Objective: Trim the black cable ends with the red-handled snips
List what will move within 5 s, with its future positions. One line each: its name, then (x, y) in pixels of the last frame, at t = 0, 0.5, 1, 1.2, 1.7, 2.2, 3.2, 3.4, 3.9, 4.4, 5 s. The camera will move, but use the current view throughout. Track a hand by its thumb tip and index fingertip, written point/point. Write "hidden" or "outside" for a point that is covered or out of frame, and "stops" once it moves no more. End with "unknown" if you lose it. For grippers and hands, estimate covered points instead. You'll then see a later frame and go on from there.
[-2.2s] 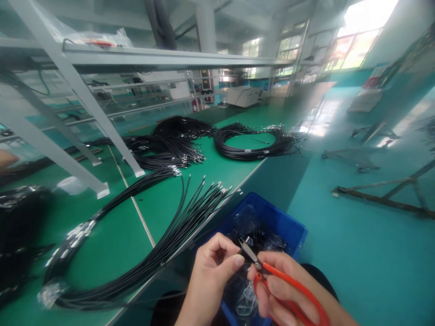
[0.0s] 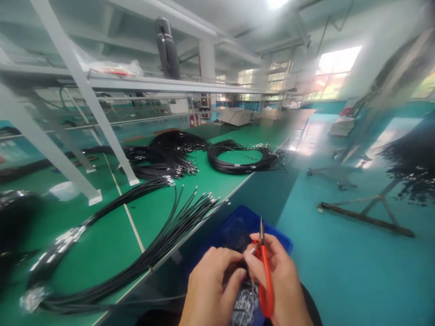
red-handled snips: (264, 261) (264, 256) (252, 260) (251, 258) (249, 259) (249, 257) (251, 258) (248, 260) (242, 263) (240, 268) (239, 274)
black cable: (243, 261) (240, 261) (234, 257) (234, 254) (233, 254) (231, 250) (228, 255) (229, 255) (228, 254) (218, 248) (225, 247)
left hand: (242, 270)/(249, 269) (241, 267)/(244, 276) (239, 260)/(236, 260) (233, 251)/(234, 263) (233, 251)/(230, 258) (218, 254)/(229, 252) (228, 260)/(227, 267) (230, 261)/(228, 270) (228, 256)/(228, 265) (221, 251)/(223, 253) (225, 252)/(228, 254)
right hand: (242, 252)/(252, 238) (246, 250)/(255, 237) (237, 251)/(243, 244) (234, 250)/(241, 242) (236, 253)/(239, 243) (237, 248)/(240, 240) (238, 247)/(246, 236) (236, 251)/(243, 237) (236, 259)/(235, 246) unknown

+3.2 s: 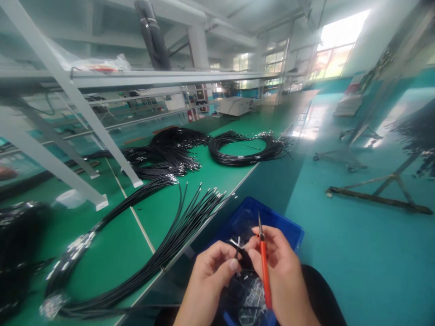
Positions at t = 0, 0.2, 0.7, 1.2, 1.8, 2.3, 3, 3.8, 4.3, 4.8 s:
red-handled snips: (264, 254) (260, 256) (254, 260) (253, 265) (252, 271) (254, 272) (264, 269) (265, 262) (270, 258) (258, 264)
black cable: (239, 253) (240, 253) (238, 251) (228, 245) (235, 244) (233, 243) (237, 244) (244, 252) stops
left hand: (239, 258)/(239, 265) (242, 259)/(240, 267) (239, 254)/(240, 262) (231, 248)/(233, 250) (235, 249)/(238, 251) (235, 246)/(235, 247) (236, 249)/(238, 252) (242, 256)/(245, 266) (238, 256)/(238, 266) (240, 257)/(245, 268)
right hand: (249, 244)/(257, 231) (247, 247)/(253, 232) (248, 256)/(246, 243) unknown

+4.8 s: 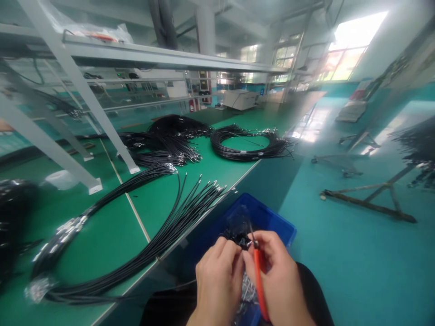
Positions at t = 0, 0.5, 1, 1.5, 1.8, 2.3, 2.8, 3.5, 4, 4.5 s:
red-handled snips: (258, 261) (267, 276) (265, 270) (264, 275) (266, 259) (263, 254) (263, 253) (273, 255) (295, 249) (310, 249)
black cable: (243, 248) (235, 244) (235, 245) (232, 242) (232, 242) (234, 244) (234, 243) (228, 240) (186, 240) hidden
left hand: (239, 252)/(243, 263) (233, 246)/(233, 254) (233, 249)/(234, 257) (233, 246)/(228, 254) (234, 245)/(228, 254) (235, 248)/(230, 259) (234, 247)/(231, 258) (225, 244)/(226, 249) (198, 242)/(203, 243) (188, 231)/(191, 222)
right hand: (243, 256)/(249, 241) (266, 284)/(253, 280) (256, 269)/(250, 269) (254, 284)/(246, 265) (267, 264)/(258, 242) (263, 257)/(254, 237) (263, 256)/(253, 236) (263, 253)/(264, 236) (282, 247)/(283, 232) (293, 238)/(294, 222)

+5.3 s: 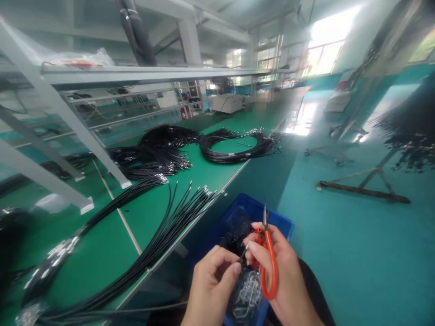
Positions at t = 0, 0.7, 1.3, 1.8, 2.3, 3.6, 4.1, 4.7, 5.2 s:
red-handled snips: (266, 247) (252, 254) (248, 259) (244, 254) (247, 250) (258, 264) (249, 265) (245, 263) (244, 266)
black cable: (241, 258) (232, 262) (225, 258) (226, 250) (223, 258) stops
left hand: (240, 262)/(242, 273) (232, 270)/(236, 273) (225, 252)/(225, 264) (214, 256)/(225, 249) (226, 262)/(225, 270) (222, 261)/(227, 262) (225, 265)/(230, 270) (226, 262)/(228, 270) (227, 264)/(228, 273)
right hand: (249, 240)/(256, 227) (240, 248)/(242, 237) (231, 251)/(235, 240) (231, 246)/(234, 238) (232, 242)/(234, 232) (240, 253)/(248, 239) (237, 248)/(240, 238) (228, 260)/(232, 240) (233, 258)/(231, 243)

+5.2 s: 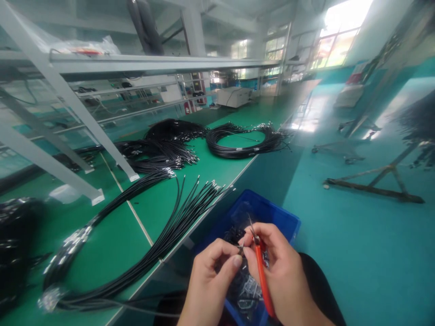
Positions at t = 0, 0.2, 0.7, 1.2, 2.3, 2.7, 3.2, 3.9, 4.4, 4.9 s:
red-handled snips: (260, 259) (259, 258) (266, 257) (280, 250) (265, 253) (276, 249) (257, 256) (249, 270) stops
black cable: (240, 252) (238, 249) (240, 250) (238, 251) (241, 251) (239, 248) (236, 249) (230, 241) stops
left hand: (242, 256)/(242, 265) (239, 253)/(236, 266) (241, 254)/(239, 265) (238, 254)/(240, 262) (241, 255)/(242, 263) (241, 255)/(237, 262) (237, 254)/(236, 261) (232, 245)/(232, 248) (233, 244)/(234, 248) (235, 243)/(235, 248)
right hand: (247, 250)/(246, 236) (250, 250)/(250, 238) (247, 243)/(253, 229) (255, 237)/(261, 225) (244, 246)/(250, 232) (251, 241)/(256, 225) (249, 247)/(247, 237) (232, 279)/(230, 267) (232, 272)/(234, 266) (233, 272)/(235, 270)

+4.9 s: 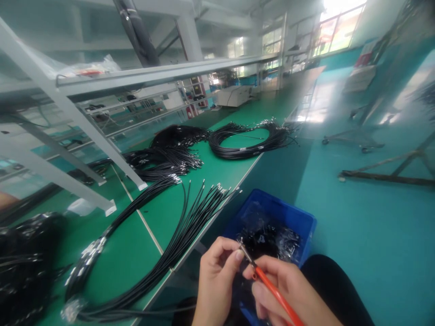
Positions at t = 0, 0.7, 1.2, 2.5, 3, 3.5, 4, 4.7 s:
red-handled snips: (264, 279) (281, 258) (279, 264) (290, 270) (293, 264) (293, 247) (315, 256) (290, 249)
black cable: (241, 247) (253, 254) (247, 251) (258, 270) (182, 243) hidden hidden hidden
black cable: hidden hidden hidden hidden hidden (187, 229) (273, 247) (263, 257)
left hand: (244, 251)/(244, 256) (251, 257)/(254, 265) (245, 254)/(244, 263) (256, 267)/(255, 271) (191, 247)/(194, 245) (187, 235)/(192, 224) (267, 247)/(273, 255) (263, 259)/(267, 269)
right hand: (244, 284)/(245, 280) (262, 250)/(267, 238) (257, 267)/(259, 244) (270, 285)/(265, 266) (271, 260)/(267, 251) (269, 256)/(270, 239) (287, 244)/(290, 228) (273, 242)/(273, 231)

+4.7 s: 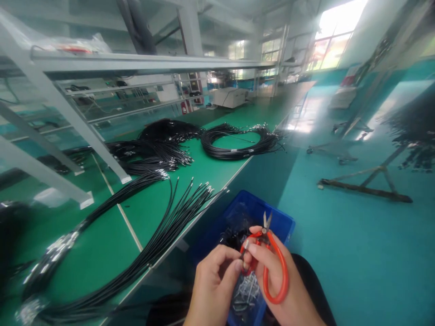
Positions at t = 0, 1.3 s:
red-handled snips: (268, 249) (252, 254)
black cable: (243, 256) (222, 254)
left hand: (243, 258)/(246, 268) (216, 255)/(224, 251)
right hand: (253, 242)/(255, 231) (235, 247)/(239, 238)

